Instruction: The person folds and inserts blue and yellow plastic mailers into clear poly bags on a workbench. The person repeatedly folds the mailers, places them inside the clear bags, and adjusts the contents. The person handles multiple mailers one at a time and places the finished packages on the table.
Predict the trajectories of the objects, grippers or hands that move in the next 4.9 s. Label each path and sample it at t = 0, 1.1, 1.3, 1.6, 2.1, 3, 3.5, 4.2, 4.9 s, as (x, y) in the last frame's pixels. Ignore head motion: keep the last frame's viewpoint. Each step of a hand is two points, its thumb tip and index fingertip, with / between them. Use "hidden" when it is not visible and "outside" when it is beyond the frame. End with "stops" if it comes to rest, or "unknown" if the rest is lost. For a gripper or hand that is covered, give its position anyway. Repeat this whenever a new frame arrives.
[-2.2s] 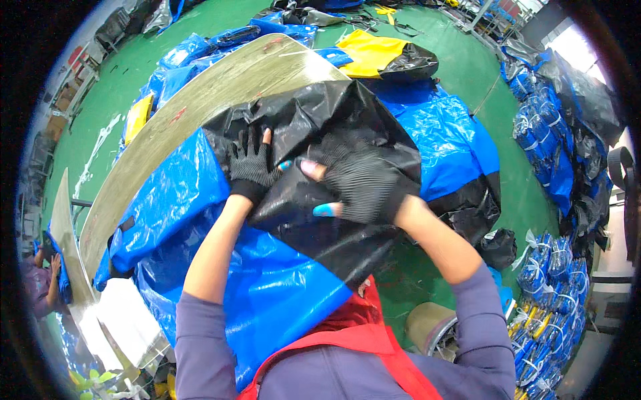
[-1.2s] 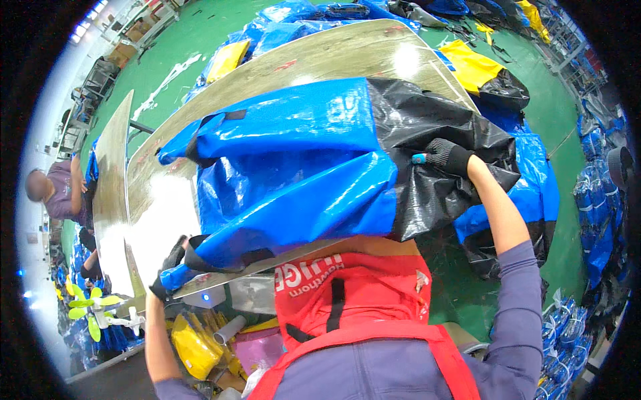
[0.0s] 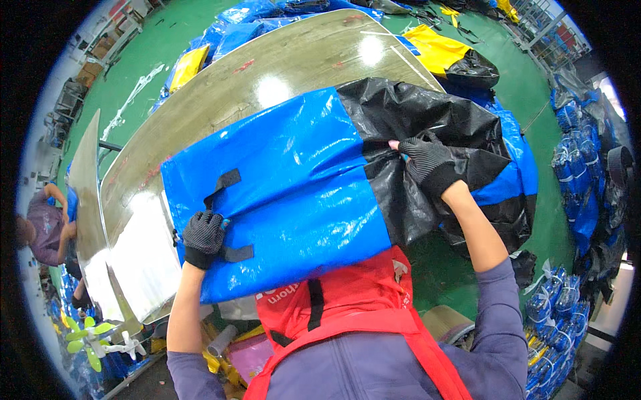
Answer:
blue and black plastic mailer: (325, 185) (316, 180) (303, 186) (307, 186) (321, 180) (279, 199) (336, 173) (294, 215) (272, 234)
left hand: (226, 226)/(218, 220) (255, 242)/(267, 212) (174, 263)/(182, 245) (181, 241)/(176, 243) (332, 194)/(323, 154) (379, 182)/(367, 136) (394, 176)/(363, 122) (298, 198)/(280, 160) (199, 277)/(169, 279)
right hand: (400, 162)/(392, 147) (348, 128)/(363, 120) (350, 121)/(369, 115) (359, 116)/(378, 113) (385, 127)/(377, 107) (297, 161)/(282, 137) (475, 112)/(457, 96) (309, 219)/(292, 175) (261, 222)/(249, 189)

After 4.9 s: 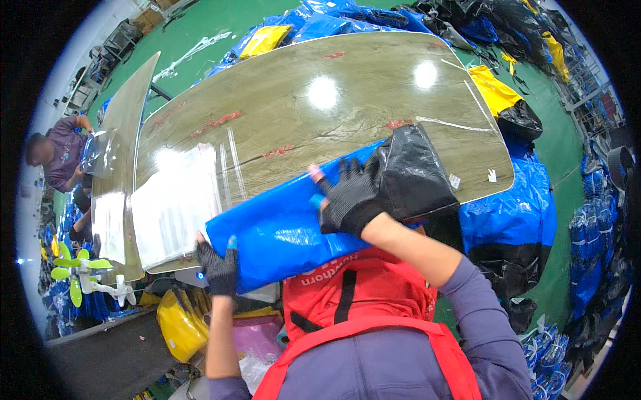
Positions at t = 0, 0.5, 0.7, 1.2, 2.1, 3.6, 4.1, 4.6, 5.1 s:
blue and black plastic mailer: (325, 215) (327, 206) (392, 172) (401, 174) (396, 211) (373, 240) (379, 205) (322, 253) (320, 262)
clear poly bag: hidden hidden hidden hidden hidden (182, 206) (268, 171) (276, 178) (282, 180)
left hand: (232, 239)/(197, 233) (219, 238)/(234, 219) (393, 217)/(397, 171) (421, 206)/(440, 186) (350, 138)/(395, 159) (263, 168)/(246, 150) (289, 198)/(282, 194) (282, 211)/(280, 209) (291, 234)/(288, 220)
right hand: (322, 200)/(318, 166) (342, 228)/(333, 212) (339, 238)/(334, 213) (381, 269)/(374, 257) (438, 228)/(446, 199) (404, 233)/(396, 222) (423, 186)/(412, 176) (361, 238)/(353, 224) (343, 189)/(342, 189)

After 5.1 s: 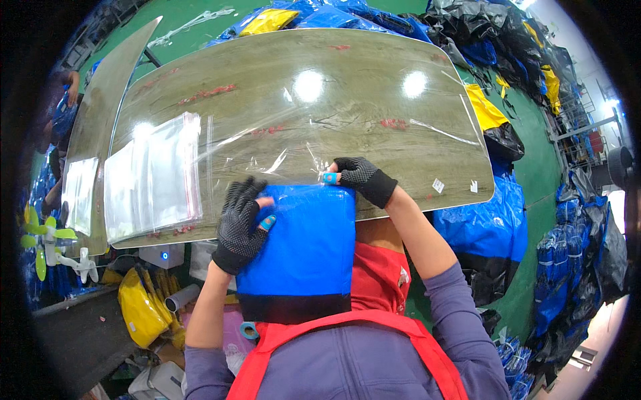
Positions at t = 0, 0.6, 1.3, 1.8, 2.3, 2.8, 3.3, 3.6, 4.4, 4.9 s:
blue and black plastic mailer: (298, 250) (295, 251) (302, 255) (335, 252) (345, 256) (329, 254) (344, 264) (341, 261) (339, 263) (325, 263)
clear poly bag: (268, 160) (284, 150) (309, 179) (341, 194) (356, 193) (337, 215) (356, 212) (344, 214) (341, 231) (327, 248)
left hand: (271, 218)/(270, 202) (238, 204)/(225, 183) (268, 230)/(261, 217) (293, 259)/(291, 242) (280, 257)/(282, 248) (297, 297)/(289, 276) (304, 282)/(296, 240) (305, 270)/(296, 235) (290, 246)/(294, 231) (281, 226)/(286, 214)
right hand: (330, 178)/(328, 178) (343, 200)/(350, 200) (363, 217)/(360, 202) (369, 269)/(364, 258) (378, 268)/(378, 253) (363, 306)/(367, 270) (386, 271)/(372, 244) (365, 281)/(355, 254) (373, 264)/(361, 242) (369, 257)/(360, 232)

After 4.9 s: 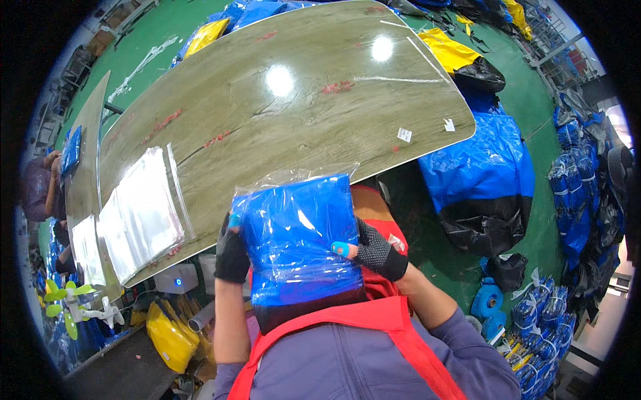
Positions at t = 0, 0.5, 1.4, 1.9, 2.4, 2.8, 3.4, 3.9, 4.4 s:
blue and black plastic mailer: (301, 248) (303, 220) (293, 239) (291, 233) (293, 240) (302, 243) (314, 249) (298, 246) (283, 241)
clear poly bag: (298, 232) (301, 220) (293, 254) (291, 239) (294, 246) (302, 252) (314, 254) (299, 249) (283, 241)
left hand: (249, 224)/(255, 210) (267, 258)/(265, 222) (241, 228)/(241, 204) (217, 190)/(223, 193) (252, 189)/(238, 184) (282, 249)/(291, 191) (293, 239)/(291, 230) (270, 216)/(274, 208) (235, 191)/(232, 182)
right hand: (337, 231)/(330, 207) (367, 221)/(348, 193) (345, 218)/(335, 193) (348, 167)/(341, 158) (311, 215)/(306, 147) (325, 224)/(315, 161) (350, 216)/(329, 155) (320, 208)/(309, 163) (330, 188)/(326, 173)

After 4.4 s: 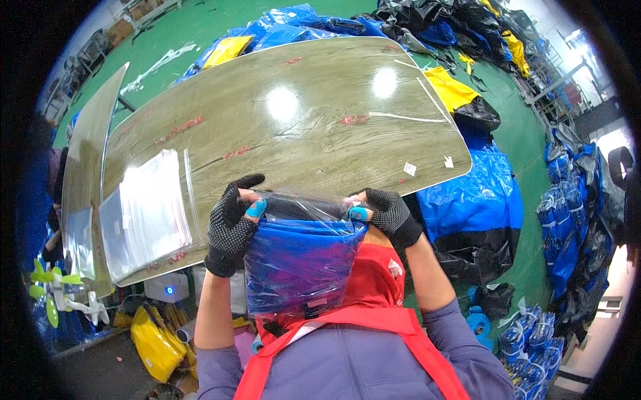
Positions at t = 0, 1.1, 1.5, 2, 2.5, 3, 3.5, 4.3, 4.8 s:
blue and black plastic mailer: (301, 255) (309, 253) (312, 249) (312, 249) (307, 240) (309, 238) (322, 253) hidden hidden
clear poly bag: (301, 255) (307, 240) (311, 236) (310, 239) (306, 232) (309, 235) (322, 249) hidden hidden
blue and black plastic mailer: (473, 215) (473, 215) (473, 215) (473, 215) (473, 215) (473, 215) (473, 215) (543, 187) (349, 192)
thin adhesive backing strip: hidden hidden hidden (273, 150) (395, 59) hidden hidden hidden hidden
left hand: (260, 203)/(257, 194) (253, 201)/(262, 200) (264, 184)/(265, 179) (239, 158)/(256, 156) (227, 164)/(245, 158) (232, 226)/(244, 213) (270, 208)/(255, 179) (249, 89)/(283, 102) (147, 137)/(165, 141)
right hand: (347, 210)/(342, 197) (350, 195)/(338, 194) (355, 167)/(352, 166) (308, 143)/(299, 133) (389, 41)/(383, 46) (367, 194)/(353, 184) (345, 220)/(340, 194) (447, 201)/(440, 183) (371, 223)/(364, 212)

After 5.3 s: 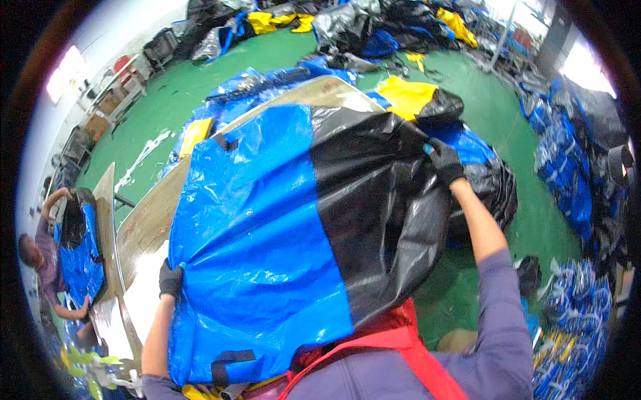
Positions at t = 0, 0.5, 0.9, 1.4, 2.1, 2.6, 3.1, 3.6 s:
blue and black plastic mailer: (301, 240) (291, 234) (275, 243) (269, 240) (288, 244) (283, 210) (295, 222) (285, 236)
left hand: (186, 263)/(177, 259) (319, 201)/(322, 197) (329, 244)/(329, 227) (300, 232)/(291, 210) (344, 208)/(337, 180) (360, 227)/(354, 194) (394, 248)/(392, 222) (173, 222)/(167, 227)
right hand: (416, 152)/(418, 146) (379, 205)/(353, 194) (341, 210)/(340, 203) (421, 118)/(420, 115) (333, 145)/(340, 136) (325, 89)/(325, 77) (347, 152)/(345, 136) (344, 153)/(343, 135)

